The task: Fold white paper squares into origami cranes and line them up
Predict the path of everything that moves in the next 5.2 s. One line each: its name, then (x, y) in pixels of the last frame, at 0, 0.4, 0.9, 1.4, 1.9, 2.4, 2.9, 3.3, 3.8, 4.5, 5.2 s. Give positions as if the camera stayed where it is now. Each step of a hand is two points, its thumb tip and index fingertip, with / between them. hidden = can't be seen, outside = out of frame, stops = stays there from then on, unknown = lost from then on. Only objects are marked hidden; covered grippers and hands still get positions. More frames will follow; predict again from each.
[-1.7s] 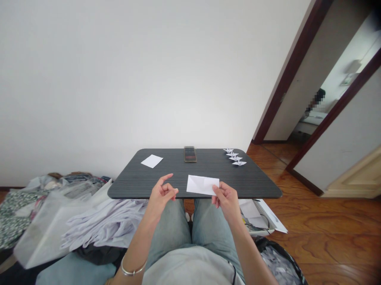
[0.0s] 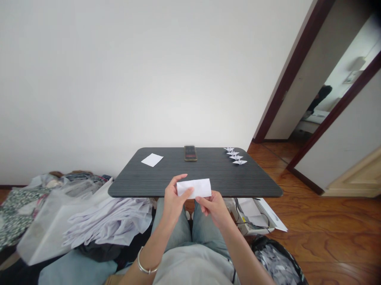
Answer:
left hand: (194, 187)/(187, 176) (192, 186)/(182, 172) (193, 187)/(185, 174) (196, 194)/(187, 177) (175, 183)/(170, 173) (188, 188)/(188, 187) (188, 190)/(191, 188) (188, 190)/(182, 196) (182, 183)/(180, 183) (183, 182)/(181, 178) (184, 183)/(186, 180)
right hand: (195, 197)/(199, 203) (202, 195)/(206, 201) (206, 188)/(206, 197) (205, 186)/(205, 195) (208, 186)/(208, 193) (204, 188)/(204, 196) (203, 189)/(202, 192) (211, 185)/(210, 190) (208, 186)/(209, 195) (200, 195)/(202, 187) (202, 192)/(201, 189)

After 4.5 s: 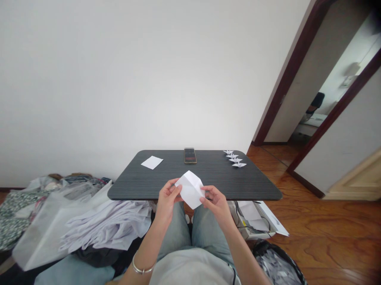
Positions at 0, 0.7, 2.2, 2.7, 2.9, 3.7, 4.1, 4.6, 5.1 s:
white origami paper square: (191, 189) (192, 190) (194, 194) (196, 193) (196, 192) (195, 194) (194, 197) (192, 201) (196, 195)
left hand: (183, 185)/(181, 181) (184, 185)/(185, 183) (189, 192)/(190, 192) (193, 193)/(194, 191) (193, 195)/(192, 190) (192, 193)/(192, 195) (195, 195)/(193, 200) (193, 190)/(191, 195) (192, 189)/(189, 193)
right hand: (200, 198)/(201, 190) (202, 195)/(201, 192) (201, 195)/(202, 198) (202, 194)/(203, 198) (203, 194)/(204, 194) (203, 195)/(205, 197) (201, 195)/(202, 192) (194, 200)/(196, 205) (198, 195)/(199, 201)

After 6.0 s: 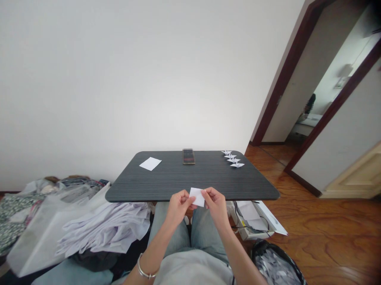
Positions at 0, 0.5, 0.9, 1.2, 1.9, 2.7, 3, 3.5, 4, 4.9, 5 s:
white origami paper square: (197, 197) (193, 193) (192, 195) (189, 192) (193, 193) stops
left hand: (197, 197)/(191, 202) (191, 193)/(189, 197) (190, 192)/(184, 198) (183, 188)/(182, 199) (193, 193)/(187, 196) (193, 194)/(189, 196) (190, 192)/(188, 197) (191, 193)/(187, 195) (192, 193)/(188, 197) (187, 194)/(189, 193) (187, 194)/(186, 185)
right hand: (202, 190)/(203, 198) (197, 196)/(200, 205) (193, 198)/(198, 207) (198, 194)/(201, 204) (195, 195)/(197, 203) (196, 195)/(196, 202) (199, 193)/(197, 203) (199, 193)/(200, 201) (197, 193)/(198, 202) (203, 193)/(202, 194) (204, 193)/(203, 196)

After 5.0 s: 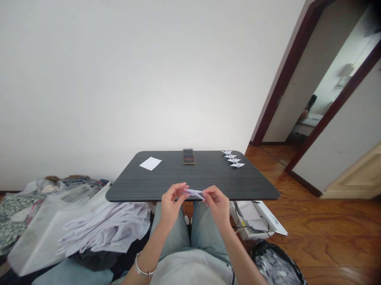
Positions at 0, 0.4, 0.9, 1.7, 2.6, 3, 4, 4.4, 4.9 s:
white origami paper square: (194, 193) (193, 193) (194, 194) (195, 199) (197, 203) stops
left hand: (187, 194)/(186, 185) (192, 198)/(190, 194) (191, 194)/(191, 198) (194, 194)/(195, 193) (196, 198)/(198, 198) (195, 198)/(196, 198) (196, 200)/(201, 196) stops
right hand: (204, 193)/(203, 195) (204, 193)/(202, 196) (201, 195)/(202, 187) (198, 195)/(199, 196) (203, 197)/(203, 198) (203, 196)/(203, 192) (204, 193)/(206, 202) stops

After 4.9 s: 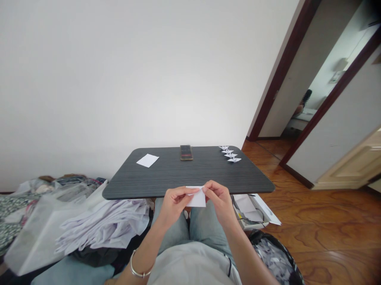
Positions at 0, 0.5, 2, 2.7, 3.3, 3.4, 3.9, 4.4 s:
right hand: (203, 188)/(205, 196) (203, 188)/(203, 194) (201, 186)/(201, 195) (202, 185)/(202, 194) (201, 185)/(202, 194) (200, 185)/(202, 194) (200, 185)/(201, 193) (201, 188)/(200, 189)

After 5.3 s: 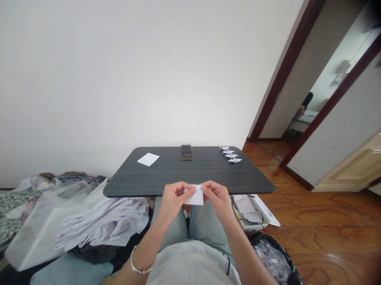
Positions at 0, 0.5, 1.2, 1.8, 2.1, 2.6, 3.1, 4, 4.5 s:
left hand: (197, 190)/(196, 190) (198, 191)/(195, 190) (196, 190)/(195, 190) (198, 191)/(196, 190) (196, 189)/(195, 189) (198, 191)/(198, 189) (198, 190)/(198, 188) (192, 191)/(193, 187) (189, 192)/(194, 189)

